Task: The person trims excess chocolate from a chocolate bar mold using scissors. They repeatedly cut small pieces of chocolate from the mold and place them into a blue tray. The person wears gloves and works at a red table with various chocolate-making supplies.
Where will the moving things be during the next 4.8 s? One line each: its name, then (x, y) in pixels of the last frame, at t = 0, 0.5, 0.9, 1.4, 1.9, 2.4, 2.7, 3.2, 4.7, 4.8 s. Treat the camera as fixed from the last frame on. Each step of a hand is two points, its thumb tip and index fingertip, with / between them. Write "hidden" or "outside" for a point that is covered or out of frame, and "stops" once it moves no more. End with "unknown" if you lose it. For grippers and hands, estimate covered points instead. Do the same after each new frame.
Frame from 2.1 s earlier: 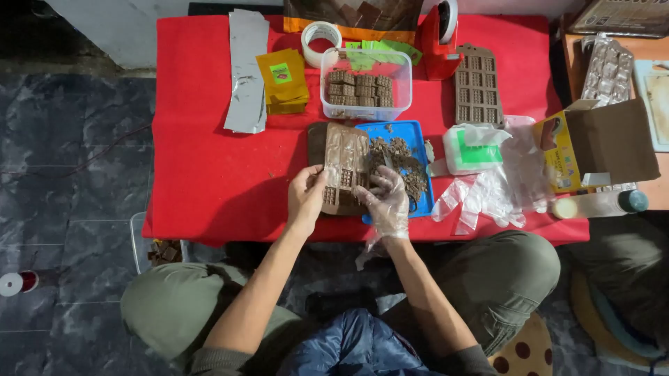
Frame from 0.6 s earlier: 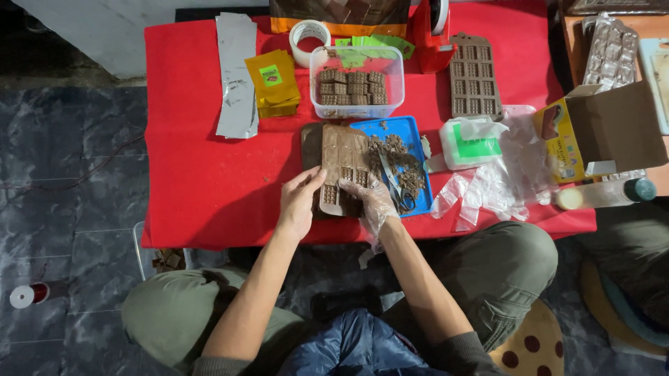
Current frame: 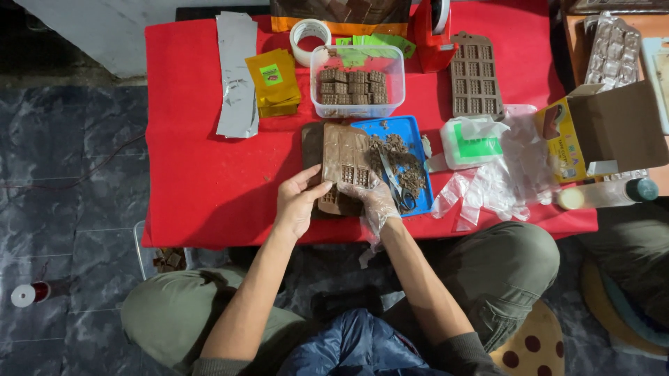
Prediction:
left hand: (336, 183)/(323, 165) (322, 163)/(321, 165) (324, 164)/(322, 164) (326, 166)/(321, 164) (325, 172)/(319, 166) (323, 160)/(318, 160) (324, 161)/(319, 157) (333, 188)/(317, 170) stops
right hand: (330, 185)/(346, 170) (325, 191)/(342, 171) (326, 187)/(341, 169) (322, 180)/(339, 165) (326, 178)/(340, 164) (320, 182)/(336, 167) (323, 182)/(338, 170) (334, 175)/(344, 170) (322, 182)/(327, 156) (322, 181)/(326, 156)

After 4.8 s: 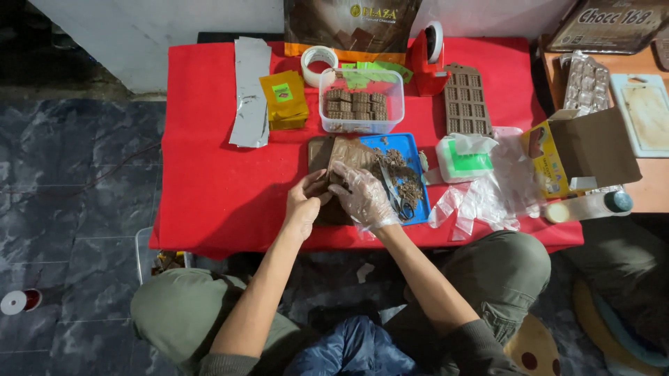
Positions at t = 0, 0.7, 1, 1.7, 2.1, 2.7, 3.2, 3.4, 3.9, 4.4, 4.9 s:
brown silicone chocolate mold: (339, 179) (341, 184) (338, 183) (340, 184) (331, 183) (322, 176) stops
small ridged chocolate bar: hidden (350, 174) (394, 164) (368, 168) (359, 167) (387, 167) (387, 164) (389, 162) (383, 160) (378, 158) (378, 155)
left hand: (335, 194)/(324, 170) (329, 199)/(319, 179) (321, 199)/(308, 184) (327, 206)/(316, 181) (321, 205)/(308, 180) (389, 174)/(375, 157) (395, 165)/(391, 157) (397, 164)/(392, 154) (390, 162)/(387, 152) (385, 158)/(382, 148) (382, 155)/(378, 147)
right hand: (329, 188)/(334, 165) (342, 174)/(346, 171) (389, 173)/(395, 154) (363, 170)/(369, 156) (354, 170)/(361, 155) (390, 178)/(402, 156) (398, 205)/(405, 187) (394, 212)/(402, 200) (394, 209)/(399, 200) (399, 211)/(401, 199) (394, 200)/(394, 192)

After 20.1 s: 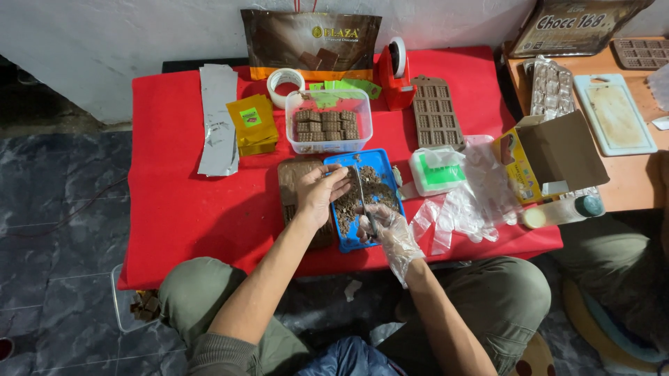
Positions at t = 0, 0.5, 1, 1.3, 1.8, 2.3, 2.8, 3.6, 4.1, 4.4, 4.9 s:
black-handled scissors: (363, 200) (365, 198) (364, 199) (367, 199) (368, 202) (364, 201) (354, 216) (363, 208) (358, 215) stops
small ridged chocolate bar: (348, 176) (349, 175) (348, 175) (348, 173) (345, 167) (337, 162) (320, 159) (333, 165) (341, 169) (338, 158) hidden
left hand: (348, 167)/(340, 166) (349, 168)/(341, 167) (348, 170)/(345, 165) (347, 169)/(343, 164) (346, 168)/(339, 162) (339, 167)/(330, 160) (321, 162)/(313, 156) (335, 169)/(326, 164) (344, 174)/(337, 169) (332, 170)/(324, 164) (328, 167)/(325, 163)
right hand: (354, 218)/(356, 208) (357, 216)/(358, 207) (357, 218)/(359, 210) (359, 218)/(357, 207) (374, 222)/(378, 201) (374, 221)/(377, 208) (358, 241)/(362, 227) (367, 231)/(368, 221) (335, 173)/(347, 159) (328, 156)/(336, 143) (335, 120)/(327, 107)

